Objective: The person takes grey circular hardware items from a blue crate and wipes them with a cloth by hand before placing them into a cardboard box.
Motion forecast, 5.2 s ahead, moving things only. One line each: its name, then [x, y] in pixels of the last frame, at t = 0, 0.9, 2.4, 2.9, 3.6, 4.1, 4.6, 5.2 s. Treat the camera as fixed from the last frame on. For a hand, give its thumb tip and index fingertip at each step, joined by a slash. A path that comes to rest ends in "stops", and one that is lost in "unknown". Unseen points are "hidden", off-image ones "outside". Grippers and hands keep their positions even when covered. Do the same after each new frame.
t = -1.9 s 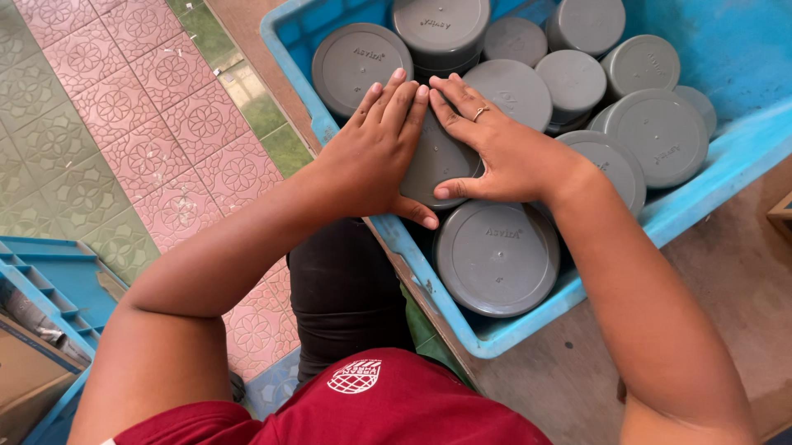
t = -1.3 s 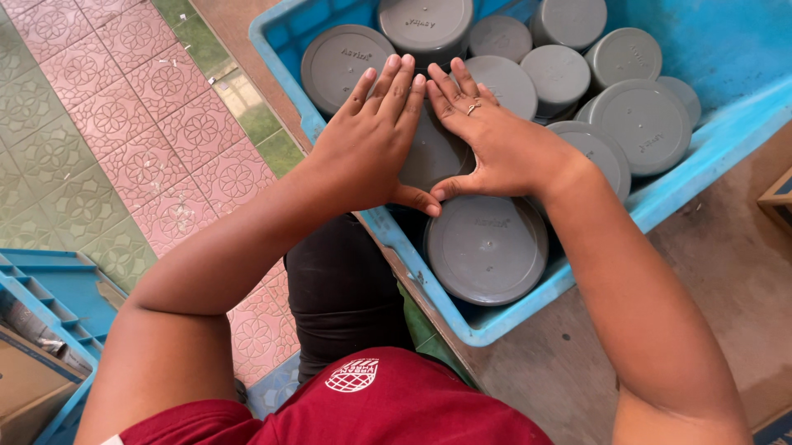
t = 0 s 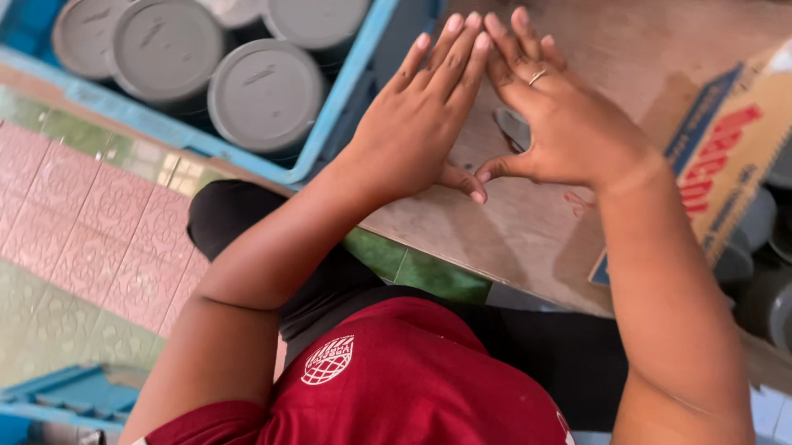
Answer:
grey round plastic cap: hidden hidden outside outside outside outside outside [661, 145]
left hand: [481, 210]/[483, 40] [513, 227]/[586, 146] outside outside outside outside outside [599, 197]/[703, 57]
right hand: [475, 178]/[483, 36] [530, 221]/[574, 151] outside outside outside outside outside [621, 209]/[724, 76]

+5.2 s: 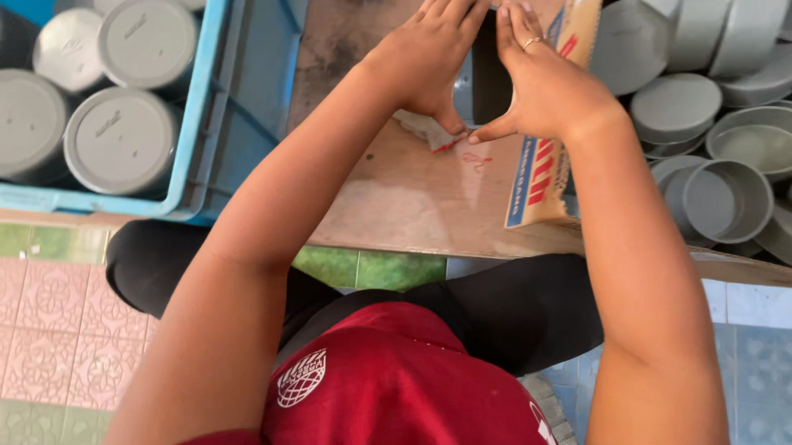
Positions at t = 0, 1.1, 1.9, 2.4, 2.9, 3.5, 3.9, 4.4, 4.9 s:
grey round plastic cap: [483, 79] [377, 177] [379, 164] [378, 166] [382, 161] stops
grey knit glove cloth with red cuff: [428, 129] [428, 129] [408, 112] [416, 141] [411, 141] [415, 143] [405, 147] [411, 137] [407, 143]
left hand: [461, 141]/outside [375, 214]/[376, 132] [380, 210]/[368, 131] [385, 202]/[368, 126] [377, 204]/[367, 129] [383, 204]/[367, 127] [384, 198]/[364, 129] [378, 206]/[365, 128] [378, 187]/[367, 132]
right hand: [472, 144]/[506, 7] [382, 220]/[387, 141] [402, 104]/[396, 94] [364, 181]/[370, 163] [344, 195]/[366, 162] [355, 205]/[364, 169] [349, 204]/[364, 178] [348, 167]/[369, 162] [332, 191]/[359, 170]

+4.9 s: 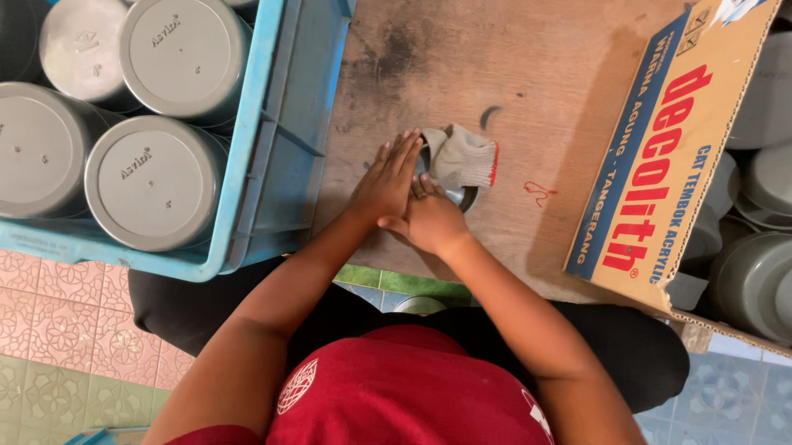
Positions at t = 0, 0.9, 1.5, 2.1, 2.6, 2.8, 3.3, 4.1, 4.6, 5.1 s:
grey knit glove cloth with red cuff: [462, 157] [470, 155] [466, 145] [468, 161] [479, 157] [476, 158] [481, 151] [479, 153] [466, 164] [490, 160]
left hand: [424, 205]/[419, 142] [431, 225]/[420, 141] [429, 226]/[422, 139] [417, 214]/[419, 139] [430, 214]/[417, 141] [430, 222]/[420, 139] [431, 226]/[420, 138] [432, 227]/[421, 139] [416, 212]/[417, 142] [432, 224]/[419, 137]
right hand: [378, 217]/[407, 186] [399, 217]/[420, 185] [403, 197]/[416, 161] [389, 228]/[411, 197] [402, 217]/[442, 208] [393, 233]/[423, 200] [421, 182]/[432, 165] [411, 195]/[429, 153] [392, 220]/[414, 199] [410, 189]/[433, 171]

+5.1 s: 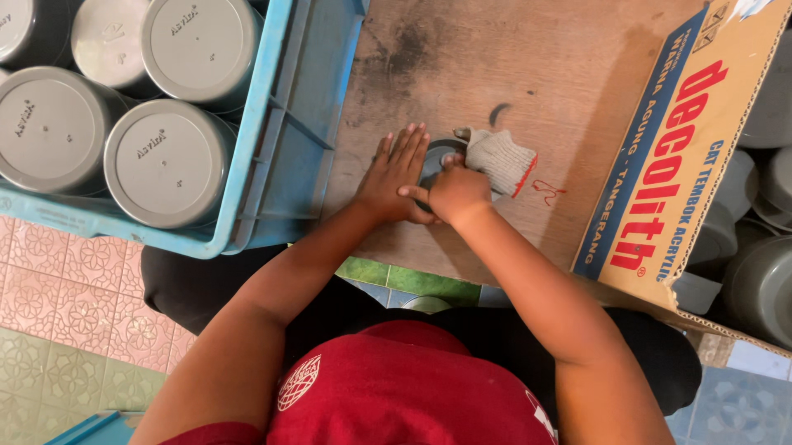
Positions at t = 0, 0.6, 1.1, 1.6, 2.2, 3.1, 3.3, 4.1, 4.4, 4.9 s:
grey knit glove cloth with red cuff: [497, 159] [491, 159] [485, 157] [477, 153] [483, 148] [473, 134] [478, 131] [472, 153] [485, 151] [485, 145]
left hand: [437, 222]/[427, 135] [436, 215]/[429, 137] [427, 219]/[427, 140] [436, 221]/[429, 138] [433, 222]/[431, 137] [430, 216]/[429, 137] [435, 221]/[430, 134] [420, 212]/[425, 136] [427, 220]/[431, 135] [435, 225]/[430, 135]
right hand: [416, 186]/[441, 170] [409, 206]/[428, 178] [401, 209]/[420, 180] [402, 209]/[419, 184] [442, 202]/[455, 214] [400, 208]/[420, 166] [414, 189]/[441, 153] [399, 213]/[418, 188] [407, 219]/[443, 193] [436, 185]/[443, 169]

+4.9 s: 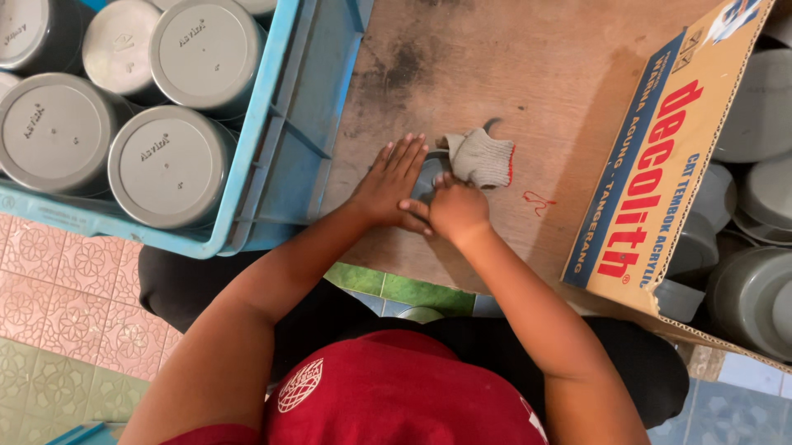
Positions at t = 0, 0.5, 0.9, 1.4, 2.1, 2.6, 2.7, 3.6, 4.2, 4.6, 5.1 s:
grey knit glove cloth with red cuff: [479, 157] [469, 167] [467, 163] [472, 145] [475, 148] [474, 155] [471, 155] [478, 153] [469, 143] [475, 156] [474, 154]
left hand: [430, 234]/[426, 146] [425, 210]/[427, 146] [419, 213]/[426, 147] [430, 232]/[427, 146] [430, 235]/[427, 148] [429, 233]/[427, 146] [424, 227]/[427, 145] [426, 230]/[426, 146] [431, 233]/[427, 147] [428, 232]/[429, 148] [423, 211]/[428, 146]
right hand: [431, 195]/[438, 180] [391, 210]/[411, 193] [389, 206]/[415, 202] [411, 201]/[429, 170] [410, 196]/[442, 173] [398, 197]/[420, 168] [397, 205]/[418, 179] [410, 223]/[439, 182] [413, 204]/[426, 170] [408, 233]/[445, 213] [404, 218]/[429, 195]

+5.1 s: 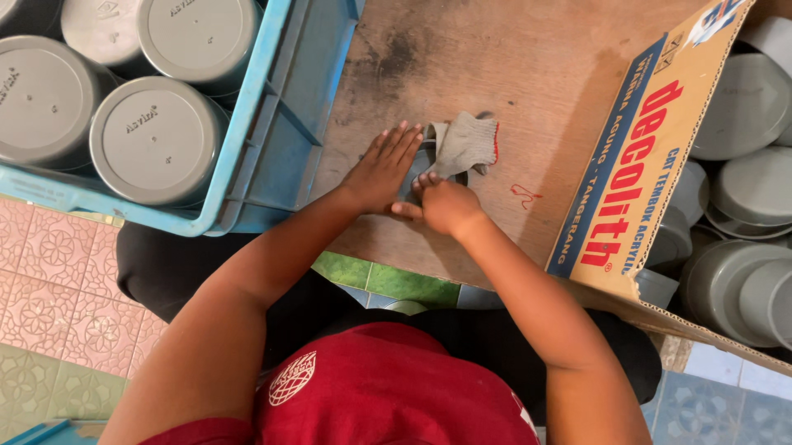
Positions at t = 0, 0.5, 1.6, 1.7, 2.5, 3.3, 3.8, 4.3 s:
grey round plastic cap: [427, 174] [425, 177] [429, 183] [429, 183] [437, 159] [443, 166] [433, 184] [427, 186]
grey knit glove cloth with red cuff: [465, 143] [472, 130] [482, 120] stops
left hand: [412, 201]/[420, 136] [421, 223]/[419, 137] [417, 229]/[426, 134] [417, 229]/[428, 132] [408, 198]/[442, 121] [447, 203]/[424, 114] [425, 253]/[427, 179] [415, 249]/[423, 190]
right hand: [394, 207]/[418, 186] [414, 204]/[435, 155] [427, 237]/[441, 139] [426, 238]/[440, 139] [433, 202]/[451, 127] [435, 163]/[466, 114] [411, 230]/[428, 183] [423, 235]/[423, 194]

